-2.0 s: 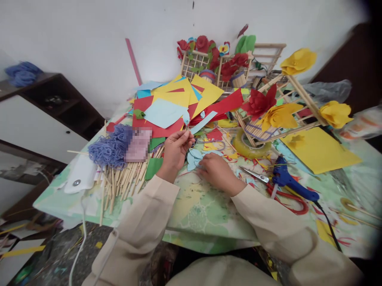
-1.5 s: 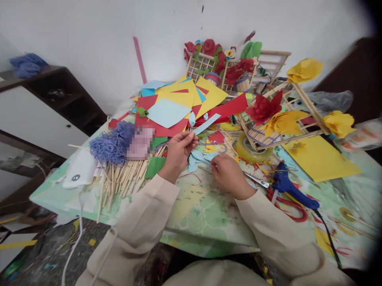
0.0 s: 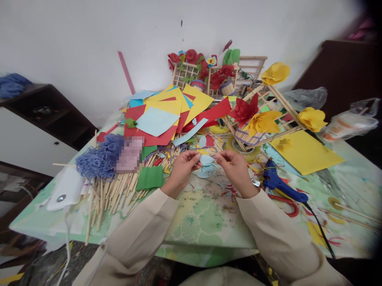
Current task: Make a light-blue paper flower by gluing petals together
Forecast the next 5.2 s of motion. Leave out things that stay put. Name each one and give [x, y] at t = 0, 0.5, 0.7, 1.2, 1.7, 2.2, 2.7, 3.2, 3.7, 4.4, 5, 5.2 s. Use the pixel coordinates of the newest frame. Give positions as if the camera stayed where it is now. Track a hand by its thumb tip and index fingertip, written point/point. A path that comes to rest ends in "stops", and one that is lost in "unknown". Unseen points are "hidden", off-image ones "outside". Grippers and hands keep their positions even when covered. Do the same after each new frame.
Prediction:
light-blue paper flower on a thin stem: [203, 143] [206, 144] [204, 143] [205, 145] [207, 146] [211, 150] stops
light-blue paper petal: [207, 160] [209, 159] [209, 159] [214, 155] [216, 153] stops
left hand: [204, 154]/[200, 155] [206, 157]/[202, 156] [207, 157]/[203, 157] [207, 158]/[205, 160] [207, 159]/[206, 161] [210, 162]/[210, 164] [211, 163]/[211, 166] [213, 164]/[212, 165] [212, 163]/[211, 165] [211, 163]/[212, 167] [212, 166]/[209, 169] [211, 169]/[208, 169]
right hand: [216, 155]/[215, 161] [205, 161]/[207, 163] [208, 159]/[209, 162] [216, 154]/[215, 157] [218, 153]/[217, 157] [217, 155]/[216, 158] [214, 157]/[216, 159] [216, 156]/[218, 161] [215, 156]/[217, 160] [215, 155]/[215, 155] [213, 156]/[216, 157] [212, 156]/[217, 158]

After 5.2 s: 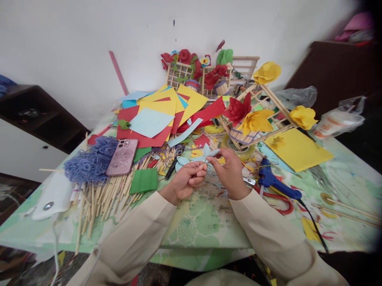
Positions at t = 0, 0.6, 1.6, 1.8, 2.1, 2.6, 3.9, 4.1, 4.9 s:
light-blue paper flower on a thin stem: [207, 152] [208, 153] [207, 153] [202, 152] [195, 147] [199, 149] [190, 142] [192, 142] [199, 146]
light-blue paper petal: [214, 153] [211, 151] [209, 151] [206, 150] [199, 146] [203, 147] hidden hidden hidden
left hand: [206, 169]/[203, 169] [205, 167]/[200, 170] [206, 162]/[204, 164] [203, 160]/[200, 160] [199, 156]/[200, 158] [201, 159]/[203, 161] [194, 154]/[193, 149] [194, 154]/[192, 149] [200, 159]/[196, 156]
right hand: [207, 156]/[212, 158] [206, 160]/[206, 166] [208, 160]/[206, 164] [205, 161]/[202, 164] [204, 162]/[202, 163] [206, 161]/[202, 162] [272, 188]/[269, 173] [272, 186]/[269, 174] [255, 189]/[257, 177]

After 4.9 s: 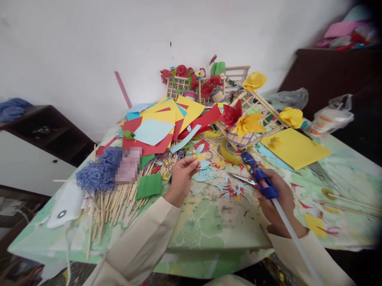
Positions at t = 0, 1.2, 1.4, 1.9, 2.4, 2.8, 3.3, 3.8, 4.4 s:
light-blue paper flower on a thin stem: [199, 150] [199, 153] [202, 156] [200, 155] [201, 155] [195, 153] [211, 159] [222, 159] [205, 153]
blue hot glue gun: [261, 177] [231, 183] [227, 185] [227, 185] [226, 186] [228, 185] [252, 172] [270, 168] [264, 169]
left hand: [200, 161]/[196, 160] [203, 161]/[203, 166] [208, 166]/[205, 168] [210, 169]/[204, 167] [211, 171]/[204, 166] [209, 168]/[200, 164] [224, 177]/[215, 174] [225, 172]/[224, 171] [210, 163]/[205, 164]
right hand: [252, 186]/[254, 175] [225, 200]/[225, 184] [220, 198]/[223, 184] [220, 197]/[223, 185] [220, 198]/[222, 185] [221, 197]/[224, 184] [231, 176]/[236, 172] [248, 168]/[248, 169] [249, 168]/[255, 169]

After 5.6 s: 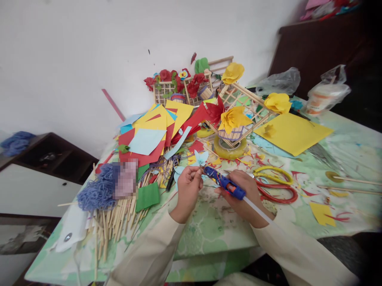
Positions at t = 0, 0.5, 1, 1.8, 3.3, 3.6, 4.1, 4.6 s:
light-blue paper flower on a thin stem: [201, 159] [202, 158] [198, 157] [154, 147] [160, 149] [166, 149] [175, 150] [179, 152]
blue hot glue gun: [224, 182] [225, 184] [227, 183] [254, 177] [231, 181] stops
light-blue paper petal: hidden hidden hidden [191, 170] [190, 170] [190, 171] [182, 172] [188, 171]
left hand: [203, 168]/[200, 171] [203, 168]/[200, 171] [199, 168]/[198, 170] [159, 155]/[159, 157] [166, 157]/[165, 159] [171, 158]/[170, 159] [178, 161]/[177, 161] [181, 161]/[180, 163]
right hand: [217, 187]/[230, 190] [217, 187]/[232, 192] [218, 186]/[232, 191] [269, 173]/[268, 167] [198, 185]/[200, 186] [198, 176]/[199, 181] [190, 172]/[197, 170] [196, 173]/[200, 170]

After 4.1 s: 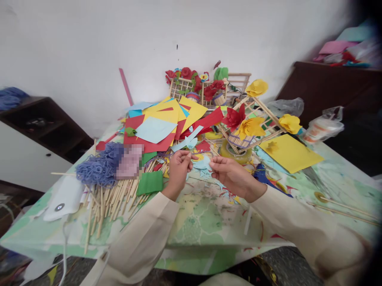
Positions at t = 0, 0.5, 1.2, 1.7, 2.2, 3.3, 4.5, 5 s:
light-blue paper flower on a thin stem: [191, 143] [194, 146] [199, 150] [199, 150] [199, 149] [200, 150] [190, 142] [164, 132]
light-blue paper petal: [204, 162] [208, 163] [202, 148] [201, 149] [201, 149] [201, 149] [192, 141] hidden
left hand: [193, 153]/[190, 154] [195, 155]/[192, 156] [200, 158]/[197, 160] [201, 158]/[198, 160] [201, 158]/[199, 161] [202, 160]/[200, 163] [192, 152]/[189, 154] [172, 142]/[170, 144]
right hand: [208, 164]/[212, 165] [212, 167]/[214, 166] [205, 153]/[207, 159] [204, 152]/[207, 157] [203, 153]/[206, 158] [203, 152]/[206, 157] [205, 146]/[205, 148] [188, 175]/[184, 176]

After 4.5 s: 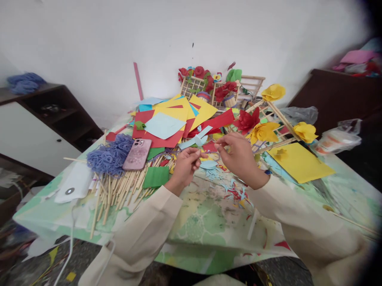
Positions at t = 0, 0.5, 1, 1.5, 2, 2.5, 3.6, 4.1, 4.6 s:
light-blue paper flower on a thin stem: [201, 141] [177, 128] [181, 129] [196, 137] [198, 138] [198, 138] [206, 146] stops
light-blue paper petal: hidden [190, 165] [196, 164] [218, 159] [223, 155] [224, 155] [216, 149] [210, 147] [210, 146]
left hand: [202, 151]/[199, 152] [183, 138]/[181, 141] [187, 140]/[184, 141] [200, 148]/[197, 149] [201, 150]/[198, 151] [202, 150]/[198, 151] [208, 156]/[204, 156] stops
right hand: [216, 145]/[216, 148] [194, 173]/[190, 173] [201, 166]/[202, 160] [218, 161]/[217, 156] [225, 154]/[226, 153] [224, 156]/[226, 151] [214, 151]/[217, 147] [209, 149]/[212, 149] [209, 148]/[211, 149]

